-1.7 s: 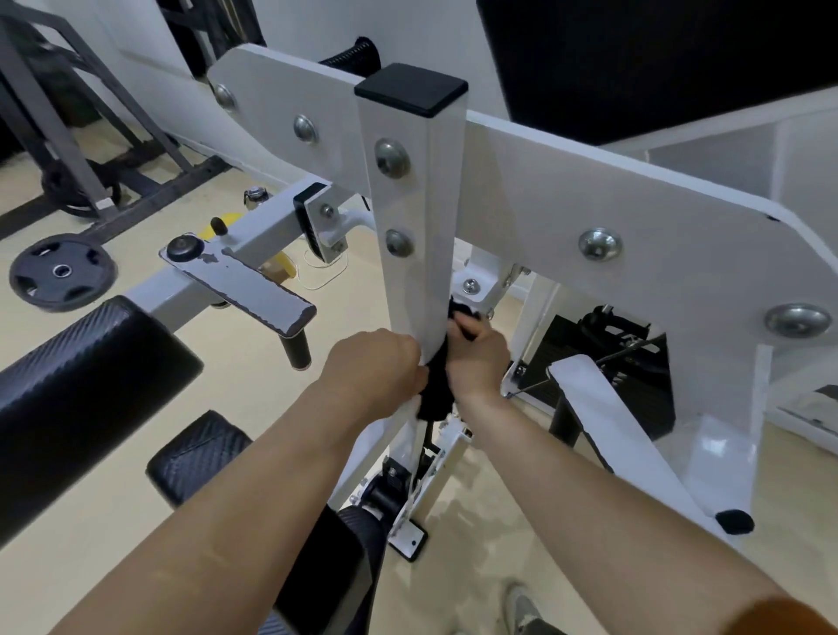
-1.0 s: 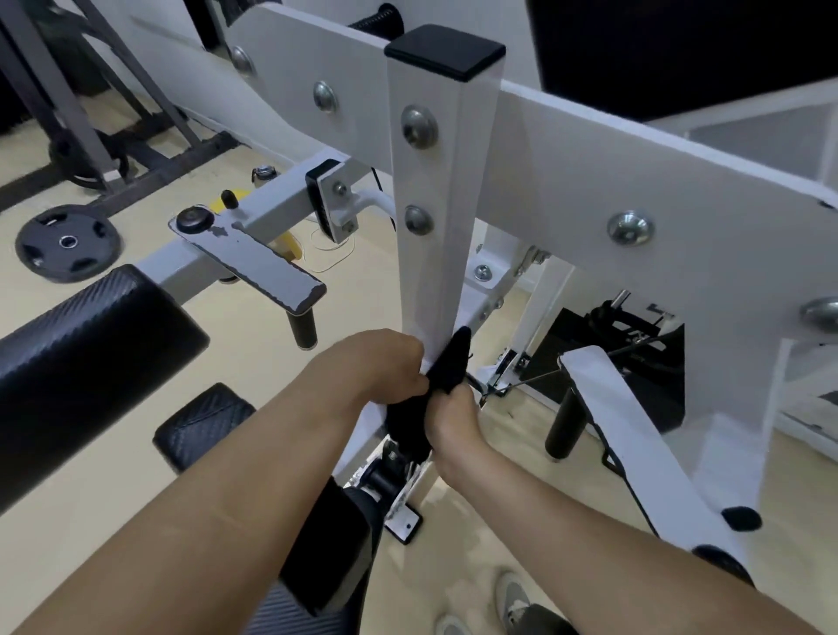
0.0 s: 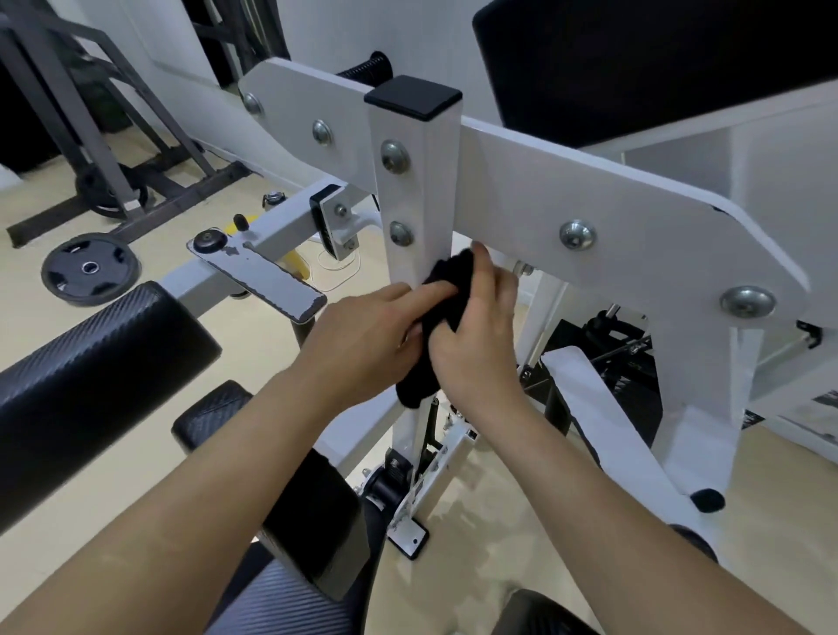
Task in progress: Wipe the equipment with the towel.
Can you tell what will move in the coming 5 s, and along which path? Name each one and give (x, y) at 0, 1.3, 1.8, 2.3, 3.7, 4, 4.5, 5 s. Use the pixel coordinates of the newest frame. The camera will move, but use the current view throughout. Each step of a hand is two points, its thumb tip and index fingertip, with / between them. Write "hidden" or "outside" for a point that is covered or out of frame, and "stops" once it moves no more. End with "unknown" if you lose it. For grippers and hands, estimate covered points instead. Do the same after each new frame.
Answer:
black towel: (439, 314) (361, 401) (404, 349) (431, 341) (459, 318) (463, 304) (466, 315) (396, 465)
left hand: (423, 318)/(461, 286) (320, 433)/(315, 407) (380, 331)/(382, 331) (419, 338)/(392, 314) (414, 397)/(429, 388) (442, 387)/(446, 383) (437, 388)/(441, 396) (407, 403)/(397, 414)
right hand: (444, 314)/(464, 250) (374, 444)/(319, 431) (433, 349)/(407, 326) (450, 330)/(440, 305) (487, 289)/(479, 265) (476, 305)/(490, 282) (480, 306)/(488, 278) (432, 433)/(418, 444)

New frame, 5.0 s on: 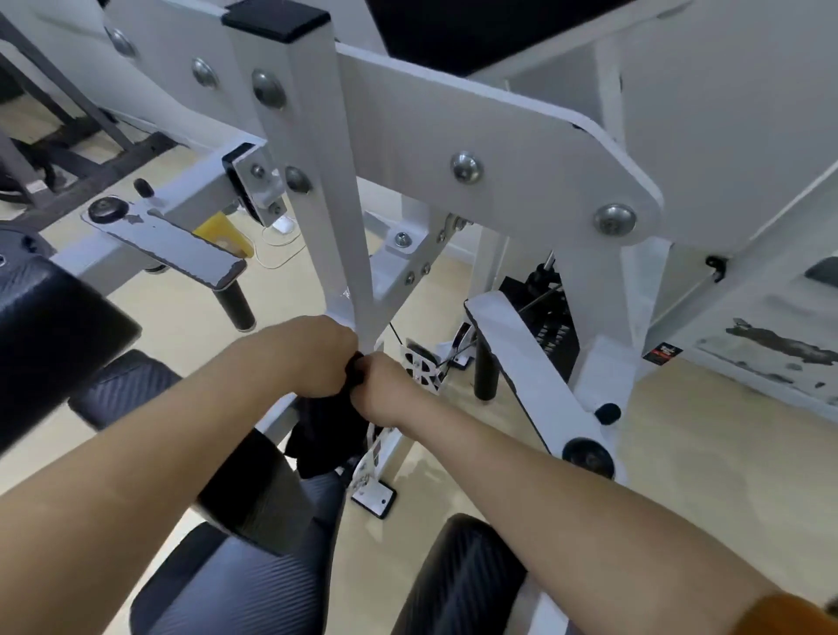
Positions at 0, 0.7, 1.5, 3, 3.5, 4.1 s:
black towel: (330, 422) (477, 311) (534, 344) (556, 402) (593, 398) (565, 386)
left hand: (337, 361)/(326, 372) (481, 362)/(485, 334) (517, 361)/(515, 316) (541, 411)/(500, 427) (622, 371)/(586, 399) (570, 372)/(570, 355)
right hand: (365, 387)/(352, 400) (484, 380)/(483, 310) (542, 409)/(529, 364) (591, 394)/(558, 401) (667, 388)/(634, 362) (631, 381)/(606, 329)

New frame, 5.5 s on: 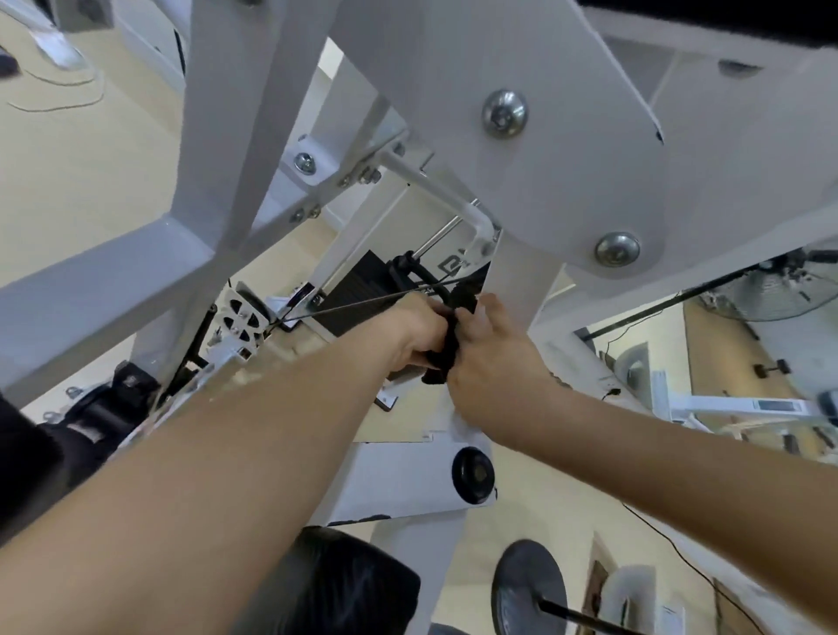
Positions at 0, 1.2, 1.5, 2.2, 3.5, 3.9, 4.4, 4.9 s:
black towel: (448, 338) (489, 265) (491, 259) (504, 325) (548, 331) (591, 272) (655, 166) (644, 138)
left hand: (433, 345)/(464, 324) (470, 291)/(487, 269) (476, 285)/(484, 283) (496, 356)/(496, 339) (557, 323)/(542, 305) (691, 225)/(657, 188) (659, 193)/(646, 101) (662, 193)/(648, 114)
right hand: (461, 382)/(465, 364) (499, 336)/(495, 276) (506, 326)/(515, 274) (527, 371)/(516, 358) (510, 351)/(546, 307) (576, 237)/(601, 176) (664, 197)/(669, 130) (620, 176)/(640, 118)

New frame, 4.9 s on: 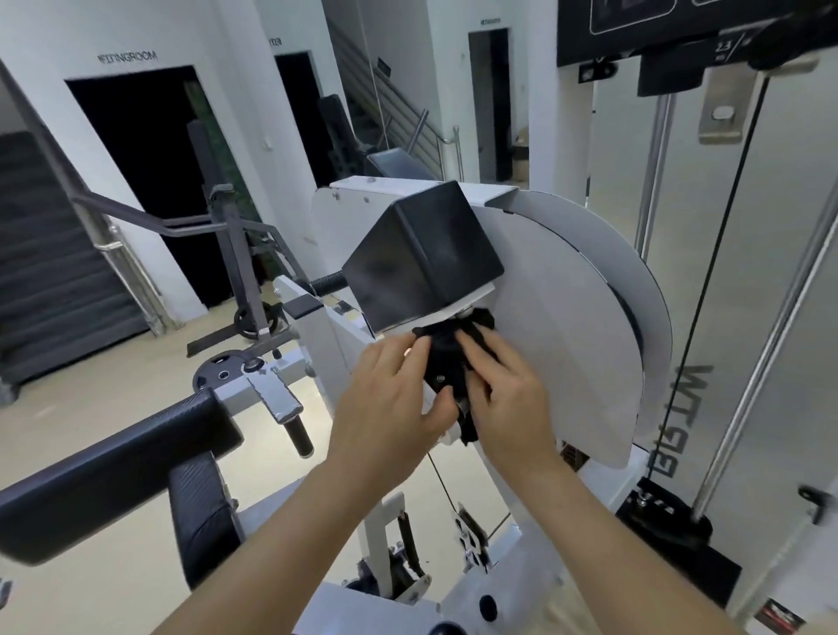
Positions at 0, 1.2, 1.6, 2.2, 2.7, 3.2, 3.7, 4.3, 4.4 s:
black towel: (448, 356) (375, 321) (353, 352) (330, 342) (370, 373) (385, 375) (443, 361) (493, 390) (501, 405)
left hand: (444, 385)/(429, 350) (343, 385)/(335, 341) (338, 361)/(354, 354) (336, 371)/(334, 362) (379, 399)/(375, 386) (384, 413)/(383, 391) (401, 358)/(412, 341) (467, 410)/(482, 417) (488, 410)/(488, 414)
right hand: (474, 373)/(464, 341) (345, 378)/(327, 355) (352, 350)/(346, 338) (348, 346)/(344, 352) (380, 383)/(369, 377) (394, 392)/(397, 384) (466, 373)/(453, 353) (496, 437)/(492, 429) (518, 464)/(512, 453)

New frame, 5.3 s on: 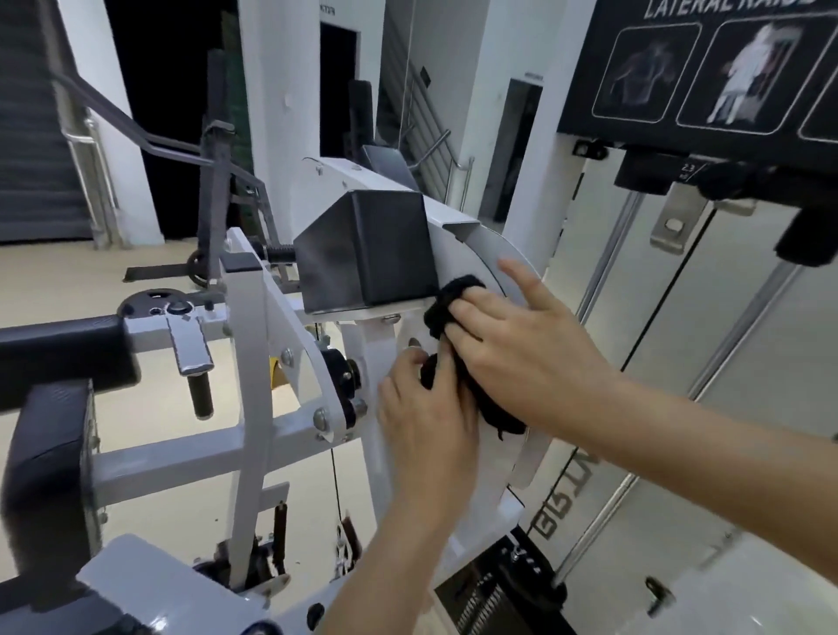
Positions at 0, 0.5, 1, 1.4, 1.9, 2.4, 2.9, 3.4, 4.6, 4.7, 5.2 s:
black towel: (458, 340) (462, 317) (474, 372) (436, 388) (425, 393) (466, 336) (494, 336) (490, 228) (420, 205) (476, 228) (458, 246)
left hand: (457, 393)/(448, 354) (484, 377)/(484, 329) (520, 448)/(491, 384) (487, 467)/(461, 434) (473, 460)/(451, 441) (490, 385)/(494, 375) (506, 370)/(506, 343) (489, 206)/(471, 203) (410, 179)/(401, 201) (452, 189)/(429, 210) (439, 189)/(428, 208)
right hand: (479, 335)/(474, 341) (494, 318)/(476, 312) (499, 380)/(493, 370) (429, 416)/(420, 368) (420, 426)/(410, 377) (485, 349)/(470, 356) (508, 339)/(482, 343) (511, 196)/(473, 182) (408, 182)/(388, 192) (449, 201)/(429, 189) (441, 200)/(432, 195)

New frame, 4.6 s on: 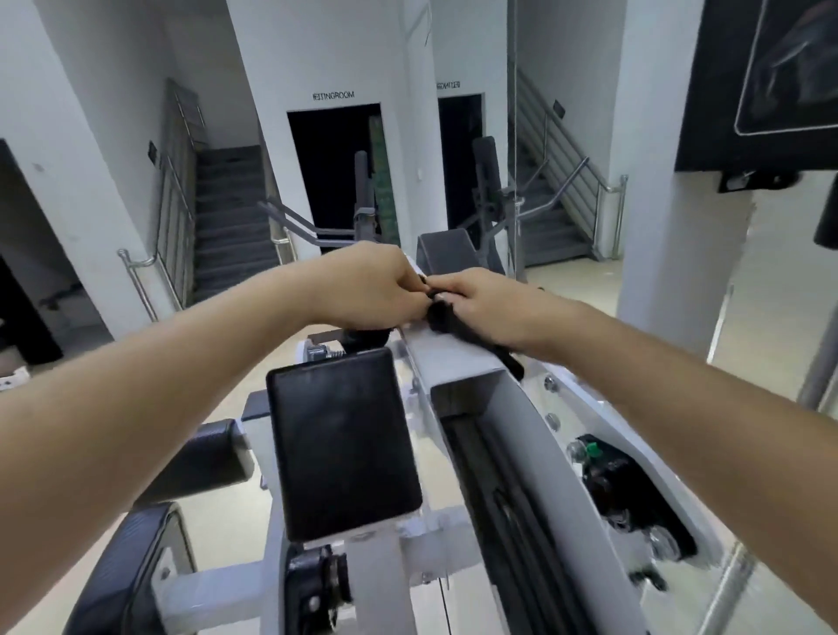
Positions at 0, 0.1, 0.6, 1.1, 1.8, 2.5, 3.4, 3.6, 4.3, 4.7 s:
black towel: (448, 321) (516, 362) (506, 376) (528, 409) (628, 589) (664, 597) (535, 511) outside (488, 441) (481, 399)
left hand: (426, 294)/(415, 325) (468, 310)/(447, 337) (468, 299)/(464, 322) (493, 305)/(449, 339) (576, 443)/(575, 458) outside (629, 568)/(499, 412) (628, 563)/(463, 414) (521, 375)/(509, 389) (508, 357)/(505, 375)
right hand: (431, 294)/(410, 307) (467, 327)/(424, 323) (469, 318)/(446, 319) (502, 317)/(468, 322) (564, 482)/(553, 501) outside (531, 418)/(526, 365) (617, 520)/(554, 439) (477, 354)/(460, 322) (476, 345)/(470, 316)

